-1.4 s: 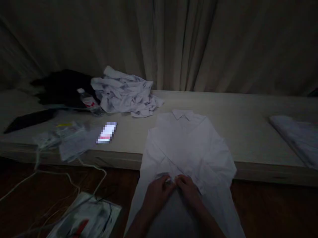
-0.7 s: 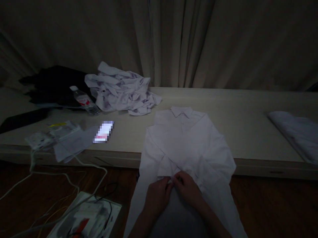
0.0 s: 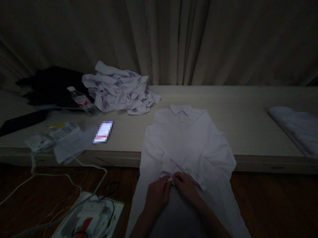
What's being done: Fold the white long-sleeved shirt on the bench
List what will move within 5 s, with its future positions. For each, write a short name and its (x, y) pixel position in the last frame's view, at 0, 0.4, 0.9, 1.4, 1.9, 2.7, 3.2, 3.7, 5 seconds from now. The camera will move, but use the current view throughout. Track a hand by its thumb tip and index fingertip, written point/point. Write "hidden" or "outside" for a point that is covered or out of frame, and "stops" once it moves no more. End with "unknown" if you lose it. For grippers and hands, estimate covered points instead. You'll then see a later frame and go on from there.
right hand: (173, 177)/(173, 181) (176, 174)/(176, 178) (181, 169)/(179, 174) (178, 175)/(179, 174) (177, 180)/(174, 175) (176, 177)/(178, 175) (176, 175)/(178, 176) (176, 177)/(177, 177) (175, 183)/(174, 180)

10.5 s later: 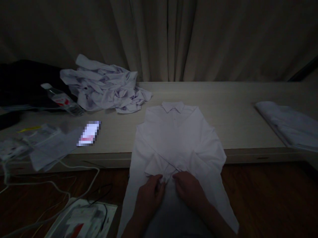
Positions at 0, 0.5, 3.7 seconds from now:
white long-sleeved shirt: (173, 161) (177, 164) (169, 137)
left hand: (162, 184)/(163, 178) (145, 172)/(143, 169) (135, 127)/(136, 129)
right hand: (178, 182)/(173, 177) (203, 168)/(204, 168) (204, 129)/(205, 128)

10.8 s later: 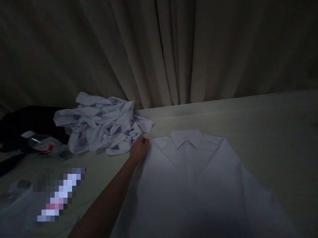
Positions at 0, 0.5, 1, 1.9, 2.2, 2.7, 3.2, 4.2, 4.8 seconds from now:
white long-sleeved shirt: (191, 198) (172, 219) (128, 228) (170, 193) (177, 194) (184, 200) (183, 199) (179, 202) (180, 204)
left hand: (147, 141)/(148, 144) (113, 213)/(120, 225) (149, 194)/(153, 178) (119, 163)/(117, 157) (131, 162)/(125, 155) (126, 163)/(119, 157) (121, 163)/(122, 156) (115, 156)/(117, 156) (112, 155)/(113, 155)

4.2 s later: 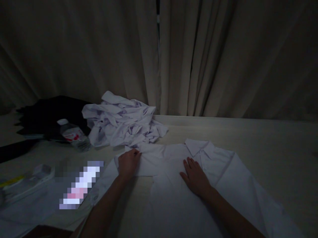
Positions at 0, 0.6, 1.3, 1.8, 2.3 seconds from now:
left hand: (140, 153)/(139, 154) (138, 151)/(136, 152) (133, 153)/(131, 156) (133, 154)/(131, 158) (135, 163)/(134, 165)
right hand: (181, 173)/(184, 161) (181, 173)/(185, 161) (183, 174)/(187, 161) (184, 173)/(187, 160) (193, 170)/(194, 159)

